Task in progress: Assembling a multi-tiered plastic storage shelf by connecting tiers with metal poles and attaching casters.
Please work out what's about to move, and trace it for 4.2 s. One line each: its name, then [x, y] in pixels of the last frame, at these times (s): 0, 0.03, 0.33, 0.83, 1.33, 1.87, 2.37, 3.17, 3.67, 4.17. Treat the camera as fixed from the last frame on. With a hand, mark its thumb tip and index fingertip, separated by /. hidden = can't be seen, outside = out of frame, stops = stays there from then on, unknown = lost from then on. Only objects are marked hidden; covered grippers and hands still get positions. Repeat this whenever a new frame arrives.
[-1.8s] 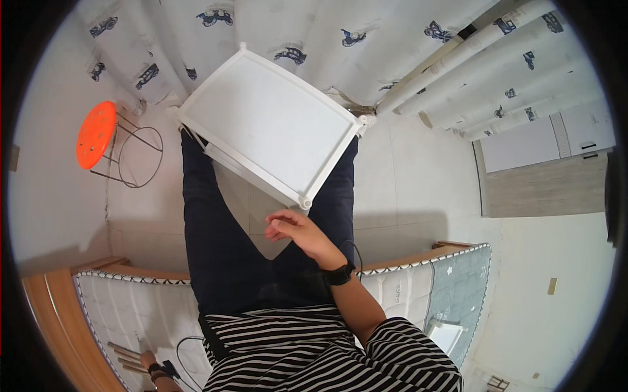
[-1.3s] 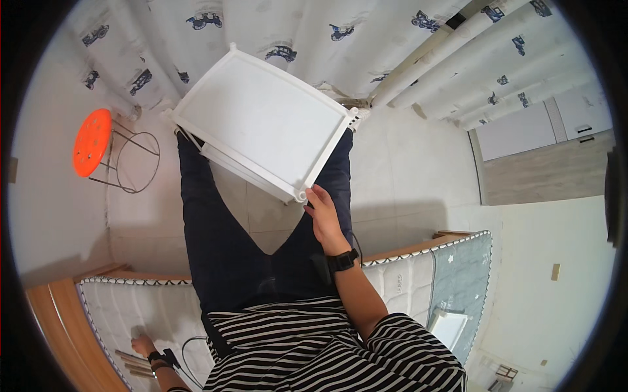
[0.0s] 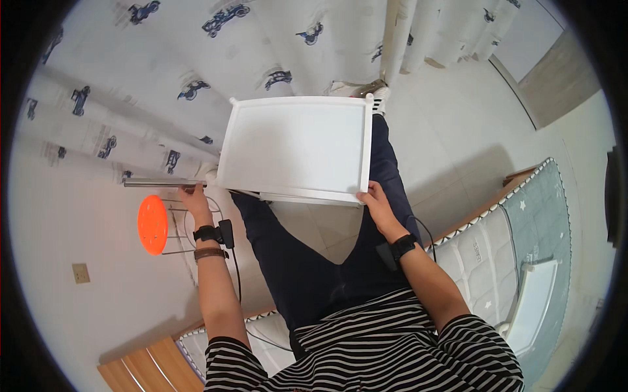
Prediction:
chrome metal pole: [165, 182] [167, 181] [174, 178] [176, 170] [181, 174] stops
chrome metal pole: hidden hidden hidden hidden hidden [245, 391] [252, 391] [235, 277] [368, 225] [406, 184]
left hand: [199, 182]/[188, 179] [201, 182]/[190, 179] [206, 179]/[195, 176] [210, 181]/[199, 177] [214, 193]/[204, 192] [264, 388]/outside [273, 390]/outside [254, 303]/[252, 298] [329, 271]/[326, 258] [250, 264]/[254, 260]
right hand: [360, 193]/[362, 184] [360, 193]/[362, 184] [361, 193]/[361, 184] [359, 193]/[359, 184] [358, 193]/[357, 183] [372, 179]/[366, 171] [372, 176]/[367, 169] [381, 182]/[388, 166] [394, 208]/[392, 189] [431, 171]/[436, 158]

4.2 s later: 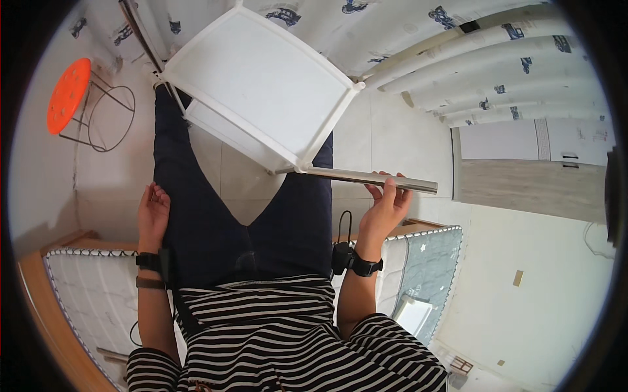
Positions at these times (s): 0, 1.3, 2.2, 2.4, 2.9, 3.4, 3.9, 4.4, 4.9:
chrome metal pole: [373, 179] [353, 161] [346, 167] [353, 161] [349, 165] stops
chrome metal pole: hidden hidden [111, 349] [118, 348] [101, 328] [167, 189] [274, 242] [462, 129] [423, 86]
chrome metal pole: hidden hidden [116, 358] [121, 356] [104, 332] [181, 184] [242, 218] [177, 196] [172, 191]
left hand: [147, 186]/[153, 183] [152, 182]/[159, 180] [127, 347]/[126, 353] [138, 348]/[134, 356] [120, 330]/[112, 331] [130, 282]/[150, 254] [182, 294]/[225, 271] [186, 227]/[196, 229] [165, 223]/[177, 226]
right hand: [391, 180]/[398, 173] [348, 163]/[352, 157] [355, 160]/[367, 147] [358, 163]/[369, 151] [376, 203]/[391, 194] [241, 259]/[234, 228] [271, 256]/[263, 230] [478, 142]/[467, 127] [427, 83]/[429, 82]

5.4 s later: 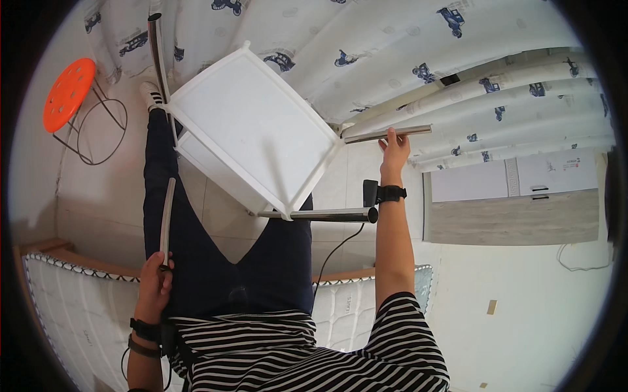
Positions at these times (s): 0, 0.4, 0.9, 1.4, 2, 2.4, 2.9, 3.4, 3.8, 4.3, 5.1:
white tiered plastic shelf cart: [255, 127] [255, 127] [255, 127] [255, 127] [255, 127] [255, 127] [255, 127] [255, 127] [255, 127] [255, 127] [232, 132]
chrome metal pole: [389, 134] [383, 125] [385, 127] [391, 126] [403, 124] [405, 117] [405, 113] [405, 119] [400, 123] [389, 76] [389, 76]
chrome metal pole: [166, 222] [172, 219] [173, 222] [194, 129] [222, 3] [228, 3] [246, 11] [243, 10] [239, 12] [248, 10] [248, 10]
left hand: [158, 252]/[168, 255] [160, 251]/[168, 255] [156, 252]/[165, 254] [184, 187]/[184, 162] [233, 40]/[229, 28] [238, 38]/[233, 28] [243, 44]/[241, 33] [242, 42]/[239, 32] [237, 47]/[231, 33] [137, 99]/[129, 93] [150, 108]/[145, 100]
right hand: [391, 129]/[393, 130] [378, 120]/[381, 122] [375, 122]/[381, 124] [372, 123]/[379, 123] [371, 129]/[377, 129] [371, 131]/[377, 132] [373, 130]/[378, 132] [368, 131]/[377, 131] [365, 130]/[374, 130] [277, 231]/[286, 217] [312, 188]/[311, 182]

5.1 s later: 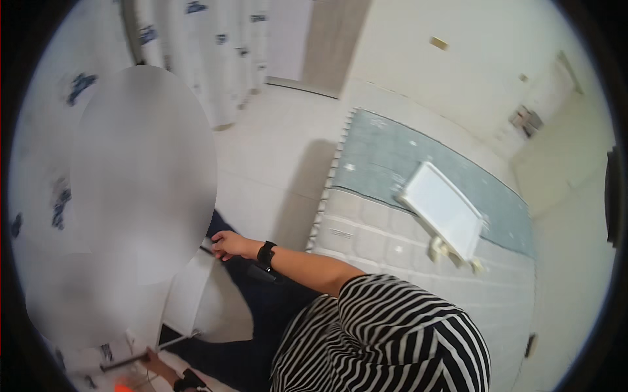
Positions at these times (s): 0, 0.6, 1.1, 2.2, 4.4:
white tiered plastic shelf cart: [162, 299] [174, 308] [133, 301] stops
white plastic shelf tray: [444, 210] [437, 211] [452, 192] [51, 232] [65, 259]
left hand: [146, 348]/[141, 349] [148, 350]/[150, 357] [188, 354]/[190, 357] unknown
right hand: [213, 247]/[212, 241] [431, 223]/[420, 228] [447, 187]/[442, 188] [46, 265]/[47, 265] [106, 183]/[120, 191]

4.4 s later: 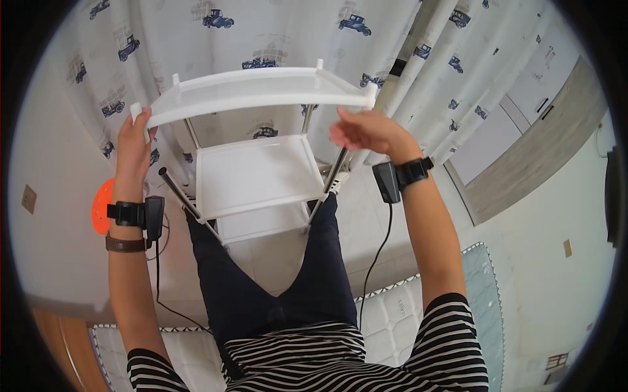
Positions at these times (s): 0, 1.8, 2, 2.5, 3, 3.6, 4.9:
white plastic shelf tray: [255, 93] [248, 112] [255, 110] [259, 115] [263, 119] [261, 121] [263, 110]
left hand: [144, 107]/[149, 106] [148, 162]/[140, 145] [140, 137]/[133, 121] [156, 161]/[151, 153] [151, 160]/[151, 154] [153, 113]/[152, 117] [237, 140]/[238, 128]
right hand: [344, 106]/[338, 120] [357, 120]/[364, 106] [354, 93]/[366, 76] [352, 130]/[351, 124] [349, 150]/[349, 144] [361, 142]/[354, 138] [420, 330]/[422, 329]

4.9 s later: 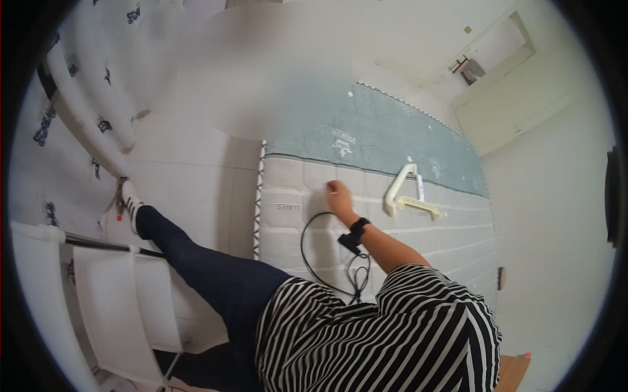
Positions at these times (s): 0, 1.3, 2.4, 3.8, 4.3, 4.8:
cream plastic handle: [395, 186] outside hidden hidden hidden hidden
cream plastic handle: [418, 205] [418, 205] [418, 205] [418, 205] [418, 205] [387, 186]
left hand: [83, 322]/[72, 316] outside unknown
right hand: [328, 189]/[328, 186] outside/[180, 390] [205, 279]/[202, 279] [334, 166]/[339, 159] [409, 205]/[410, 214] [389, 175]/[386, 177]

